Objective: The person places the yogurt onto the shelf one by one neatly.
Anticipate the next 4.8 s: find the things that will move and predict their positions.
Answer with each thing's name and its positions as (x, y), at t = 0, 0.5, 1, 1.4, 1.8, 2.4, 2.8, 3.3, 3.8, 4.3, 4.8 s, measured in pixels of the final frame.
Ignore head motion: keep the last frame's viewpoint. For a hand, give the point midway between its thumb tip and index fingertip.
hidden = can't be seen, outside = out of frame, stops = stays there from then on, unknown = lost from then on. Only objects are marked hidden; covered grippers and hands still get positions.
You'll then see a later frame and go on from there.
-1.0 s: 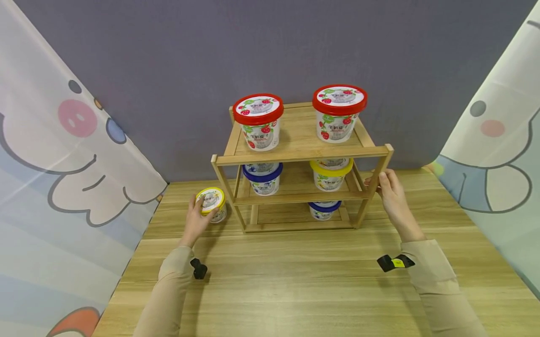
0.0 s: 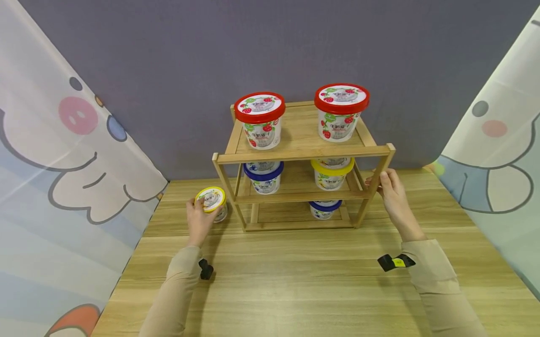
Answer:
yogurt tub with yellow lid: (213, 203) (212, 203) (212, 203) (211, 202) (209, 201) (203, 202) (202, 205) (201, 210) (211, 214) (234, 219) (252, 225)
left hand: (208, 205) (207, 202) (208, 203) (207, 202) (204, 201) (199, 202) (196, 207) (196, 214) (207, 220) (232, 226) (252, 231)

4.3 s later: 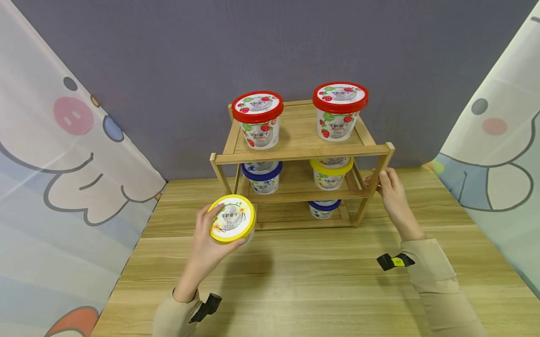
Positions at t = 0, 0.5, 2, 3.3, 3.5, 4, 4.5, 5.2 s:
yogurt tub with yellow lid: (232, 220) (251, 225) (267, 222) (271, 210) stops
left hand: (231, 227) (251, 232) (267, 225) (273, 213) stops

